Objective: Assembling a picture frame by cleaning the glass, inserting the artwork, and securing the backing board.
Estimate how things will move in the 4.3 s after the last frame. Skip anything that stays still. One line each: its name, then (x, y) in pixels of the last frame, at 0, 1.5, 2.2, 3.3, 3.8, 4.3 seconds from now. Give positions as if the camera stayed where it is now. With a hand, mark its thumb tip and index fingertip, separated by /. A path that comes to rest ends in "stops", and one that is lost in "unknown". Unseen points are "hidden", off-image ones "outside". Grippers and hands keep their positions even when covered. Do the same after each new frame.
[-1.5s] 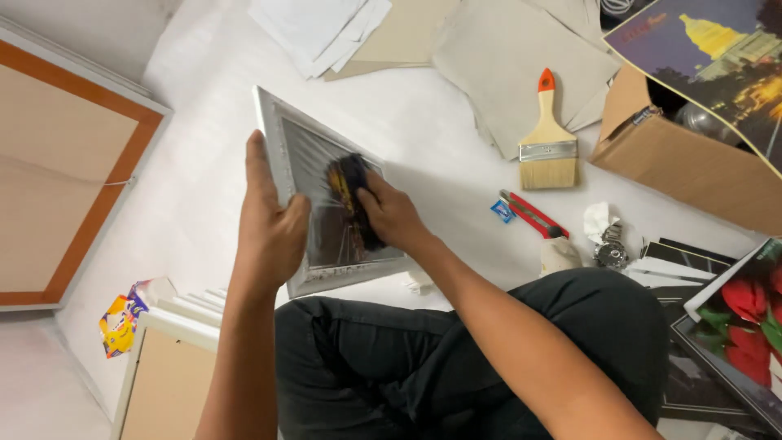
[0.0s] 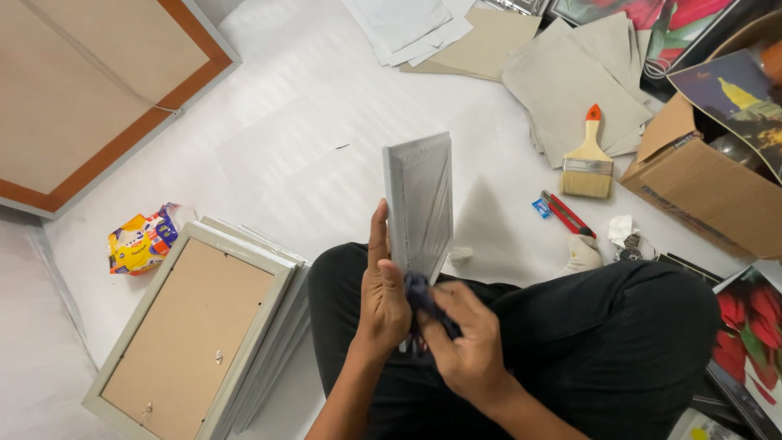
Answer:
silver picture frame with night city print: (419, 232) (418, 222) (429, 229) (407, 201) (414, 211) (416, 212)
dark navy cleaning cloth: (425, 306) (443, 233) (434, 211) (431, 198) (432, 258) (439, 259)
left hand: (389, 262)/(380, 206) (413, 277)/(374, 217) (425, 285)/(393, 219) (414, 261)/(374, 200) (417, 242)/(377, 176) (413, 251)/(367, 190)
right hand: (421, 320)/(414, 296) (448, 238)/(450, 243) (441, 218)/(441, 188) (433, 196)/(428, 189) (443, 266)/(435, 246) (451, 262)/(443, 251)

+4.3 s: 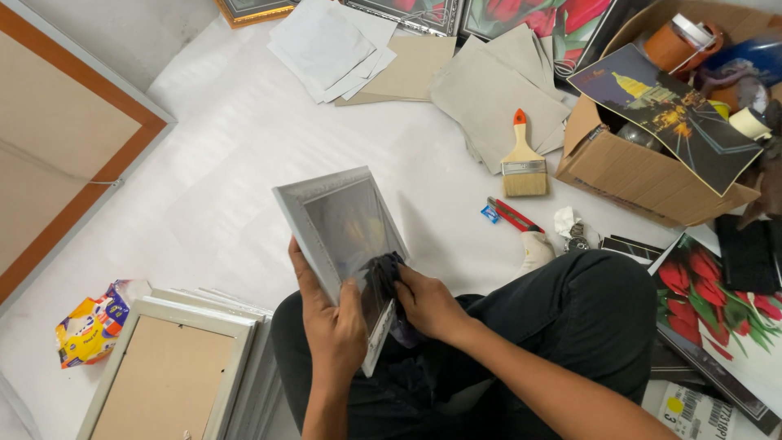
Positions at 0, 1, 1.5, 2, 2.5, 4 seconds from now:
silver picture frame with night city print: (346, 251) (399, 163) (428, 175) (415, 168) (356, 190) (348, 226)
dark navy cleaning cloth: (389, 287) (479, 170) stops
left hand: (349, 289)/(292, 238) (409, 199)/(370, 170) (371, 216)/(350, 231) (353, 202)/(349, 224) (307, 208)/(301, 221) (203, 321)/(173, 311)
right hand: (401, 288)/(393, 277) (437, 211)/(417, 166) (477, 173)/(467, 150) (470, 170)/(467, 152) (429, 200)/(435, 196) (471, 191)/(456, 198)

